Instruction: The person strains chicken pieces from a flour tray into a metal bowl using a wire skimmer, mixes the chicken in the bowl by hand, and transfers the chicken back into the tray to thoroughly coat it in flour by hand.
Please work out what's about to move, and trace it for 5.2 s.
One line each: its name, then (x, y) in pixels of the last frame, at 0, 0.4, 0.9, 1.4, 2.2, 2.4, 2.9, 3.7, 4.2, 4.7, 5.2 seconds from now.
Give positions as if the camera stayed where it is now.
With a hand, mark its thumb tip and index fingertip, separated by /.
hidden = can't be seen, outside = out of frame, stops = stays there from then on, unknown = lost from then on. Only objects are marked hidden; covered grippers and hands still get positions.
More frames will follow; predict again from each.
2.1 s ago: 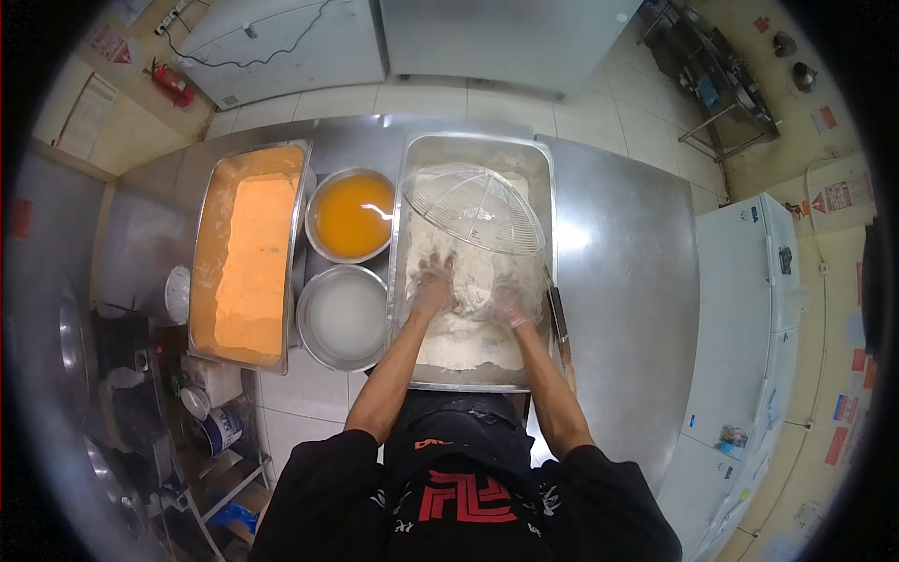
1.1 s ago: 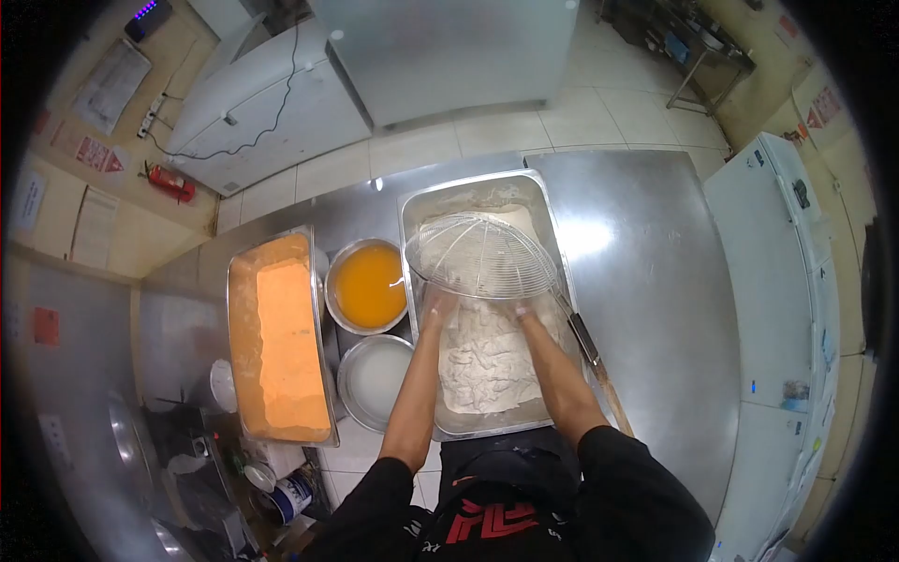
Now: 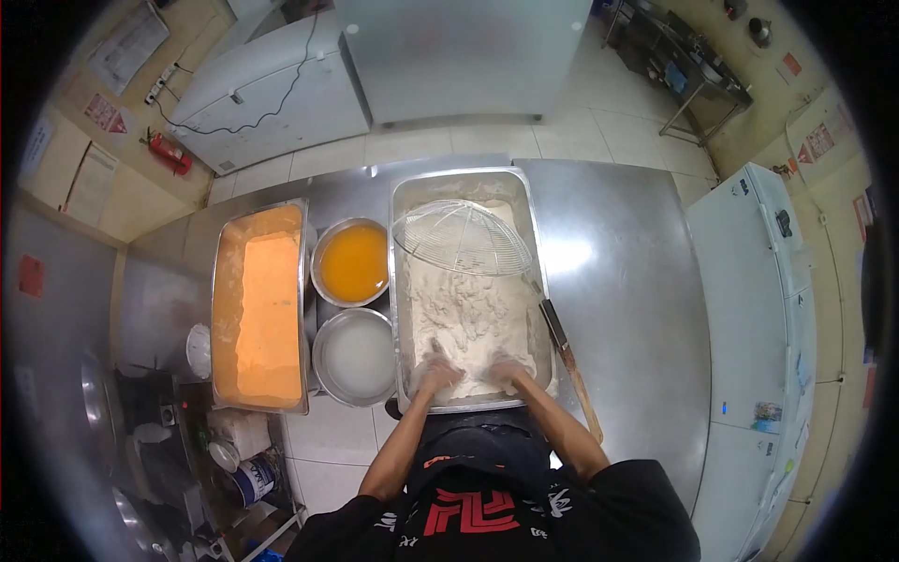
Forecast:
flour-coated chicken pieces: (471, 326) (474, 324) (473, 314) (470, 324) (462, 356) (477, 359) (468, 326) (471, 327) (469, 317) (466, 332) (463, 341)
left hand: (456, 361)/(441, 343) (444, 351)/(443, 345) (453, 334)/(439, 308) (448, 319)/(441, 313) (443, 289)/(436, 278) (460, 340)/(440, 323) (446, 332)/(445, 327) (466, 373)/(458, 366) (458, 319)/(439, 289) (438, 298)/(431, 282) (441, 295)/(432, 287)
right hand: (483, 364)/(486, 357) (499, 349)/(499, 343) (493, 324)/(503, 311) (492, 300)/(500, 294) (464, 300)/(470, 294) (486, 326)/(497, 311) (478, 315)/(480, 315) (494, 361)/(495, 358) (479, 319)/(480, 309) (484, 297)/(488, 292) (477, 269)/(479, 264)

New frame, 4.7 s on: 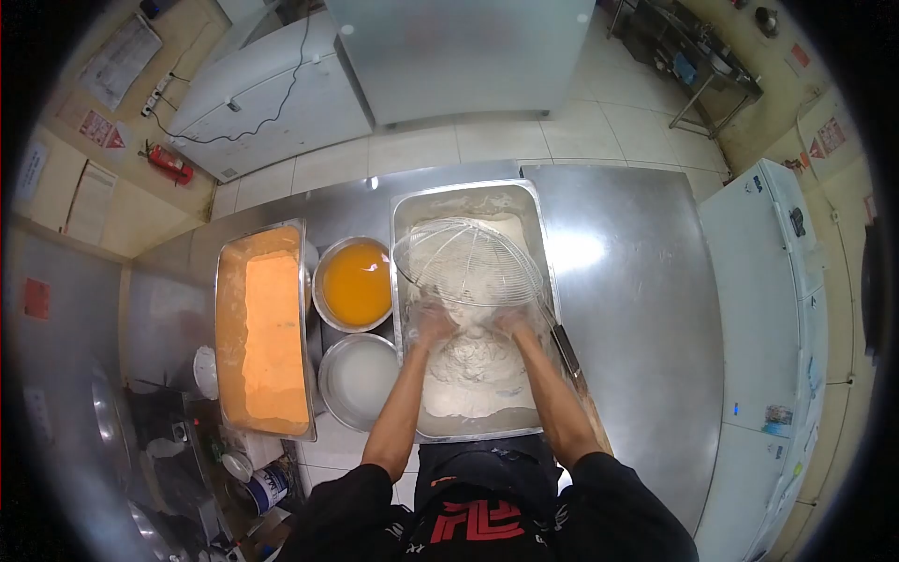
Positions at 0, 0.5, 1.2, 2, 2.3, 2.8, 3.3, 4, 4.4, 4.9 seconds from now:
flour-coated chicken pieces: (475, 354) (471, 366) (473, 365) (480, 362) (481, 364) (477, 336) (473, 355) (480, 371) (480, 374) (470, 354)
left hand: (445, 318)/(437, 301) (448, 319)/(438, 310) (446, 355)/(440, 336) (455, 384)/(442, 361) (470, 373)/(450, 354) (465, 345)/(446, 313) (454, 309)/(446, 300) (460, 334)/(450, 319) (450, 379)/(435, 341) (459, 370)/(461, 354)
right hand: (493, 318)/(497, 311) (485, 288)/(488, 282) (492, 325)/(493, 317) (500, 367)/(509, 353) (485, 358)/(493, 360) (488, 337)/(497, 332) (484, 319)/(489, 308) (494, 291)/(500, 280) (502, 345)/(502, 330) (493, 333)/(482, 330)

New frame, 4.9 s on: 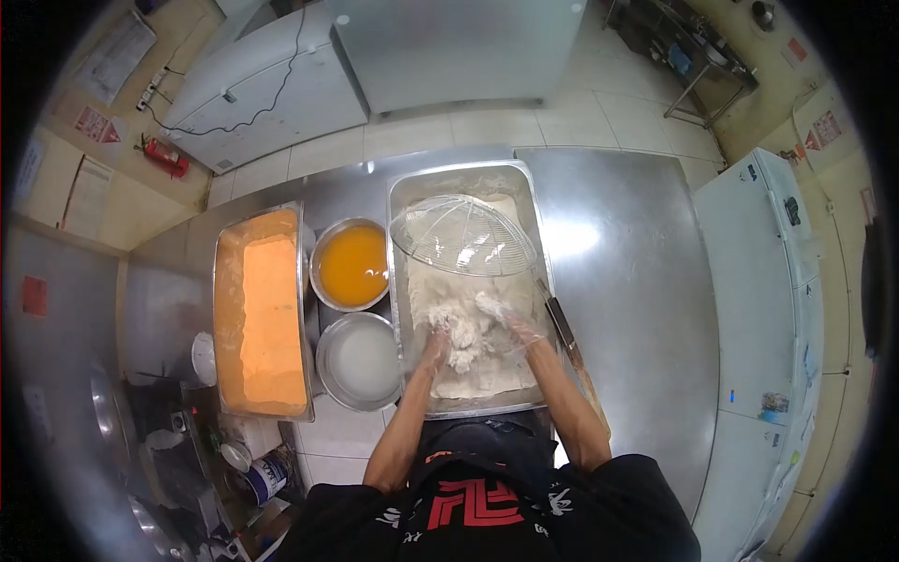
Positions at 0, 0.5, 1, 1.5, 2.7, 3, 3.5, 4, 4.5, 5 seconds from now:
flour-coated chicken pieces: (466, 332) (469, 344) (472, 326) (473, 325) (477, 352) (472, 342) (475, 337) (475, 337) (473, 326) (466, 336)
left hand: (456, 347)/(457, 332) (450, 338)/(460, 336) (469, 357)/(464, 353) (455, 321)/(441, 299) (444, 320)/(445, 316) (460, 337)/(461, 334) (469, 371)/(461, 363) (459, 369)/(446, 368) (452, 310)/(427, 289) (444, 273)/(432, 263)
right hand: (488, 308)/(478, 305) (487, 326)/(479, 322) (493, 365)/(496, 355) (490, 310)/(498, 303) (492, 331)/(500, 311) (479, 329)/(478, 316) (477, 355)/(487, 347) (508, 345)/(511, 339) (482, 301)/(498, 298) (461, 265)/(478, 259)

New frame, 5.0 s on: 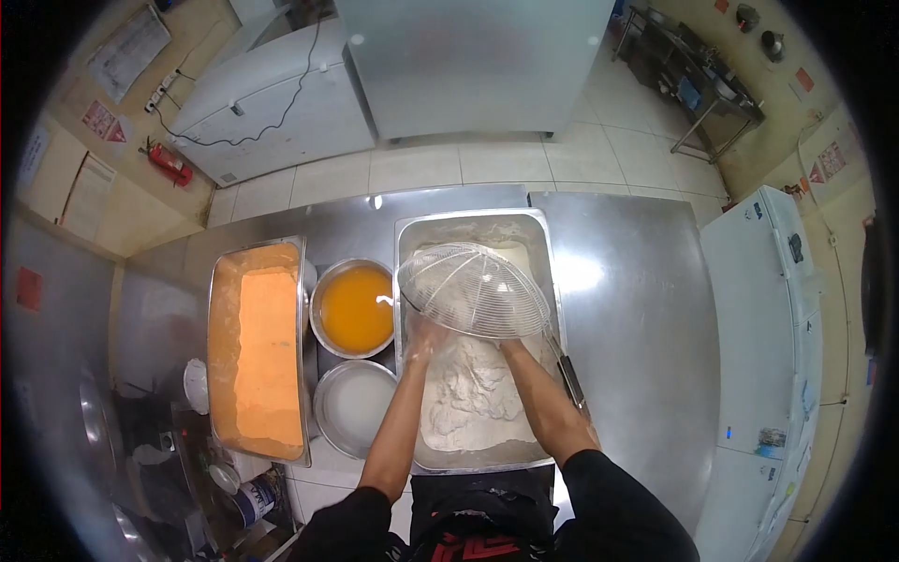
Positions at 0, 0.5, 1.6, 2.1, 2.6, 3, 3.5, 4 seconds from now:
flour-coated chicken pieces: (471, 391) (471, 391) (481, 399) (475, 388) (479, 373) (480, 388) (483, 394) (486, 399)
left hand: (452, 326)/(440, 313) (449, 382)/(445, 370) (452, 410)/(450, 413) (434, 392)/(449, 389) (459, 366)/(453, 346) (460, 354)/(450, 355) (453, 369)/(445, 363) (451, 374)/(446, 356)
right hand: (470, 317)/(486, 309) (460, 309)/(479, 298) (503, 398)/(499, 384) (518, 373)/(506, 373) (500, 378)/(508, 358) (497, 358)/(499, 349) (496, 364)/(496, 361) (493, 366)/(492, 360)

